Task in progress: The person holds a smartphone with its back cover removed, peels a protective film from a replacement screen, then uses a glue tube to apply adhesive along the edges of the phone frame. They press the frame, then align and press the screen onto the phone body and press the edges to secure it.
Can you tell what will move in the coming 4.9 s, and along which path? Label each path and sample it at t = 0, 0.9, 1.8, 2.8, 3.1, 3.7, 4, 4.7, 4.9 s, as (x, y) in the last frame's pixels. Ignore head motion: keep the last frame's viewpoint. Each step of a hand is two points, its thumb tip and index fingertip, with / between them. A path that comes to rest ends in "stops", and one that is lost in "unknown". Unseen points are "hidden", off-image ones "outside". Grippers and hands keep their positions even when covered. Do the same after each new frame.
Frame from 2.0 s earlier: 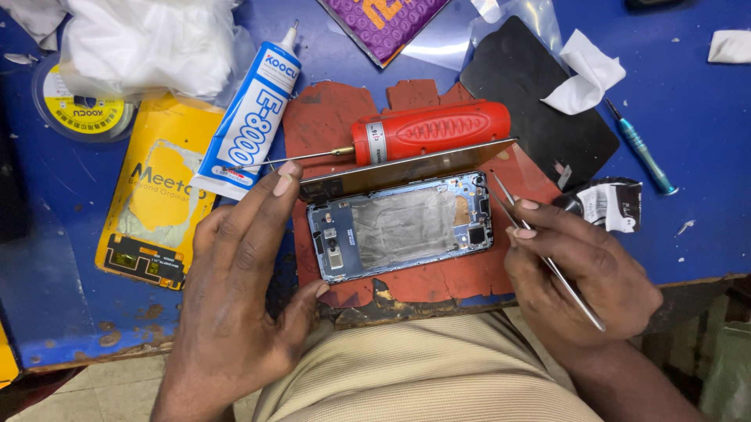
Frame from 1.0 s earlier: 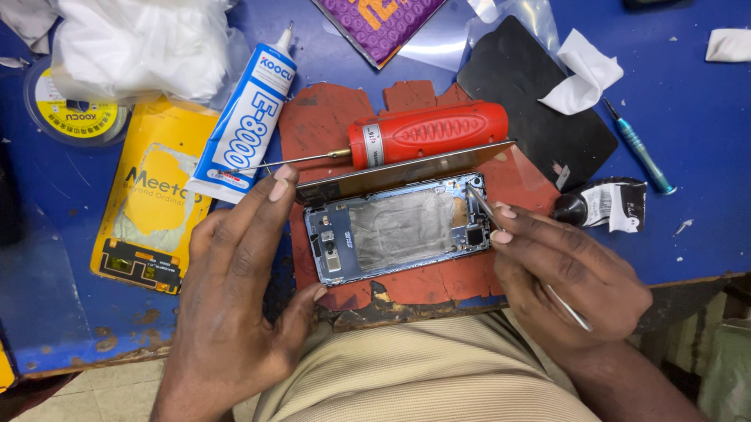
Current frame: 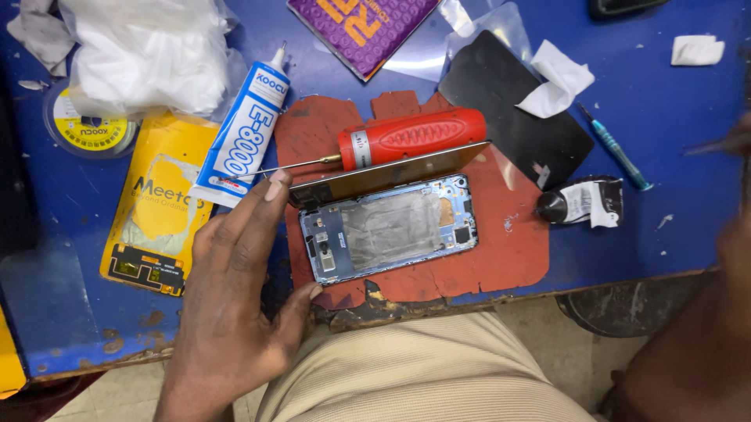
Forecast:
replacement phone screen: (388, 175) (388, 174) (384, 187) (378, 166) (374, 160) stops
metal tweezers: (718, 145) (658, 94) stops
white cleaning wipe: (556, 81) (601, 124) (598, 171) (499, 187) (490, 172) (470, 158) stops
left hand: (312, 289)/(271, 184) (312, 290)/(274, 182) (313, 299)/(271, 198) (299, 286)/(266, 182) (296, 281)/(265, 179) (295, 277)/(267, 174) (296, 274)/(265, 175) unknown
right hand: (704, 155)/(700, 145) (631, 103)/(637, 106) (628, 206)/(620, 162) (492, 195)/(500, 180) (486, 188)/(478, 165) (465, 185)/(461, 157) stops

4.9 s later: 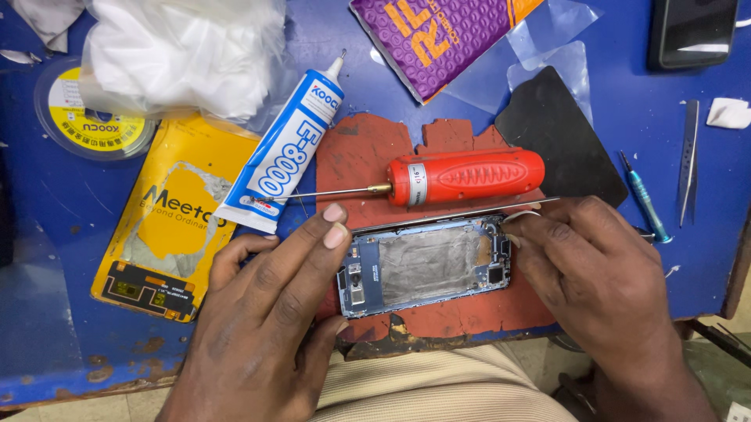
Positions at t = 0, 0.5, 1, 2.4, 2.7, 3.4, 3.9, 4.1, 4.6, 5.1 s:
light blue smartphone body: (424, 265) (424, 265) (424, 265) (424, 265) (424, 265) (424, 265) (424, 265) (424, 265) (451, 288) (444, 270)
replacement phone screen: (446, 217) (444, 216) (446, 217) (447, 220) (450, 231) (475, 272) (482, 307) (484, 315) (462, 331) (427, 317)
white cleaning wipe: (523, 215) (521, 215) (523, 216) (663, 214) (740, 153) hidden hidden hidden hidden hidden
crumpled black glue tube with white label: (607, 265) (607, 265) (607, 265) (607, 265) (607, 265) (607, 273) (636, 259) (638, 274) (648, 250) (530, 282)
left hand: (339, 328)/(339, 234) (338, 326)/(337, 230) (343, 330)/(338, 235) (338, 332)/(335, 236) (343, 343)/(340, 247) (355, 366)/(367, 288) (370, 361)/(378, 316) (392, 338)/(398, 301) (403, 371)/(411, 338) (376, 374)/(384, 332)
right hand: (516, 244)/(516, 217) (517, 245)/(516, 218) (518, 246)/(517, 218) (639, 223)/(647, 217) (725, 155)/(723, 148) (604, 277)/(604, 236) (600, 238)/(592, 228) (629, 237)/(612, 230) (624, 271)/(632, 223) (516, 272)/(550, 246)

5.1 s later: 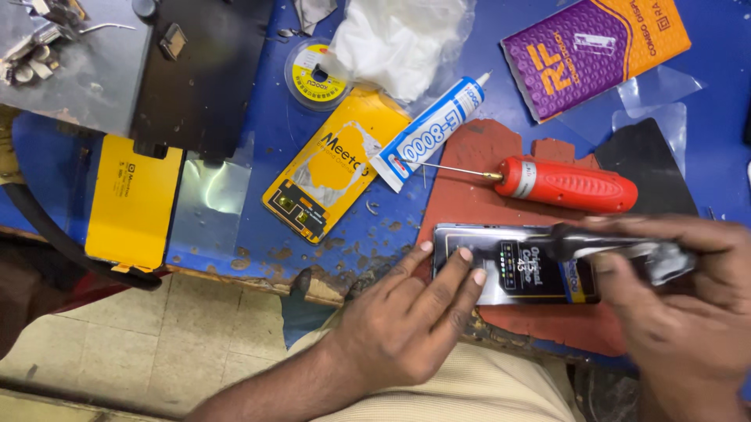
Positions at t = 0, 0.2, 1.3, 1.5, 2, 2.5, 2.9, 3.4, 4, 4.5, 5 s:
light blue smartphone body: (516, 267) (515, 265) (508, 265) (507, 267) (504, 269) (500, 272) (493, 275) (490, 274) (492, 275) (487, 264) (500, 223)
replacement phone screen: (518, 265) (506, 256) (493, 248) (494, 251) (497, 254) (501, 259) (502, 264) (509, 268) (514, 277) (504, 272) (505, 242)
crumpled black glue tube with white label: (622, 251) (538, 242) (501, 249) (506, 251) (527, 257) (555, 264) (572, 264) outside outside stops
left hand: (456, 310)/(475, 269) (447, 302)/(465, 262) (442, 295)/(458, 257) (440, 295)/(458, 257) (442, 298)/(460, 260) (442, 300)/(463, 264) (443, 304)/(465, 269) (448, 307)/(468, 277) (453, 322)/(474, 282) (468, 324)/(482, 279) (466, 238)/(486, 202)
right hand: (606, 250)/(644, 229) (535, 233)/(550, 209) (504, 251)/(500, 221) (510, 256)/(507, 226) (533, 258)/(535, 228) (567, 264)/(570, 233) (595, 263)/(598, 235) outside (550, 326)/(551, 276) (537, 316)/(531, 269) (536, 210)/(537, 176)

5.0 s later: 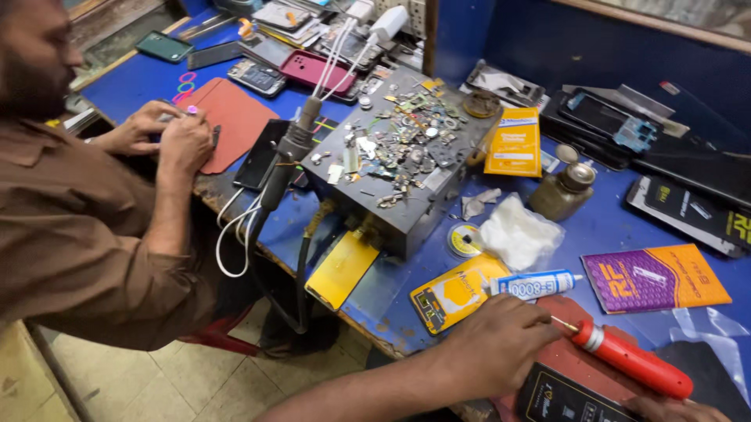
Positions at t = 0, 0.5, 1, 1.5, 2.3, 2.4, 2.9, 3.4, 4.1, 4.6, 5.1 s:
light blue smartphone body: (575, 406) (617, 381) (601, 376) (593, 390) (595, 390) (595, 390) (583, 396) (583, 405) (576, 409) (570, 392) (564, 407)
replacement phone screen: (575, 404) (614, 387) (600, 379) (594, 395) (595, 394) (595, 394) (577, 401) (577, 411) (570, 414) (565, 398) (559, 416)
left hand: (543, 361)/(559, 338) (590, 393)/(595, 365) (592, 402)/(582, 370) (599, 361)/(605, 340) (596, 355)/(605, 343) (595, 355)/(605, 343) (569, 373)/(576, 353) (542, 376)/(551, 357) (541, 382)/(547, 366) (529, 360)/(533, 342) (518, 379)/(524, 356)
right hand: (612, 405)/(612, 371) (652, 348)/(663, 317) outside/(596, 399) outside/(590, 413) outside/(589, 404) outside/(589, 405) outside outside outside/(617, 405) outside/(626, 420) outside

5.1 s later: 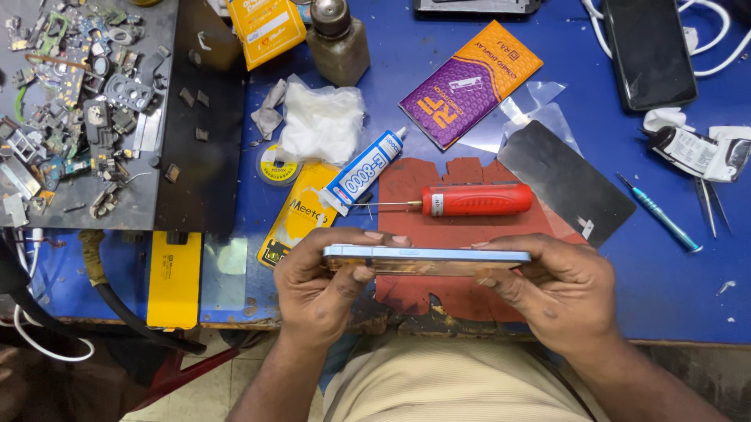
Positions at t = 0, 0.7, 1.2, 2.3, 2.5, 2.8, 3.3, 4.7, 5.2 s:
light blue smartphone body: (426, 257) (427, 273) (440, 257) (424, 239) (422, 236) (420, 235) (419, 230) (450, 266) (461, 259)
replacement phone screen: (425, 267) (427, 281) (436, 267) (428, 236) (426, 234) (423, 232) (423, 227) (447, 280) (455, 273)
left hand: (365, 269)/(366, 240) (374, 287)/(377, 260) (396, 269)/(397, 240) (388, 221)/(371, 167) (383, 216)/(372, 168) (383, 209)/(376, 169) (385, 192)/(384, 167) (431, 277)/(435, 271) (441, 275)/(446, 260)
right hand: (493, 273)/(491, 248) (488, 279)/(487, 253) (492, 274)/(487, 243) (473, 269)/(452, 231) (469, 267)/(448, 230) (466, 268)/(449, 233) (463, 270)/(448, 232) (477, 278)/(470, 248) (489, 270)/(482, 242)

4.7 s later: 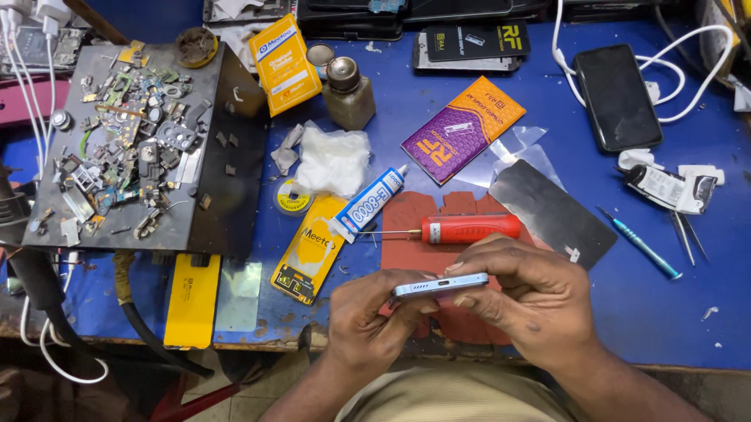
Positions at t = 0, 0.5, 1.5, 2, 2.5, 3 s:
light blue smartphone body: (441, 286) (451, 280) (451, 291) stops
replacement phone screen: (439, 299) (446, 292) (451, 298) stops
left hand: (425, 296)/(429, 291) (434, 294)/(438, 281) (432, 302)/(431, 278) (434, 308)/(433, 282) stops
right hand: (465, 297)/(459, 270) (476, 290)/(469, 264) (469, 305)/(466, 277) (473, 305)/(469, 280) (489, 301)/(476, 282) (476, 305)/(473, 278)

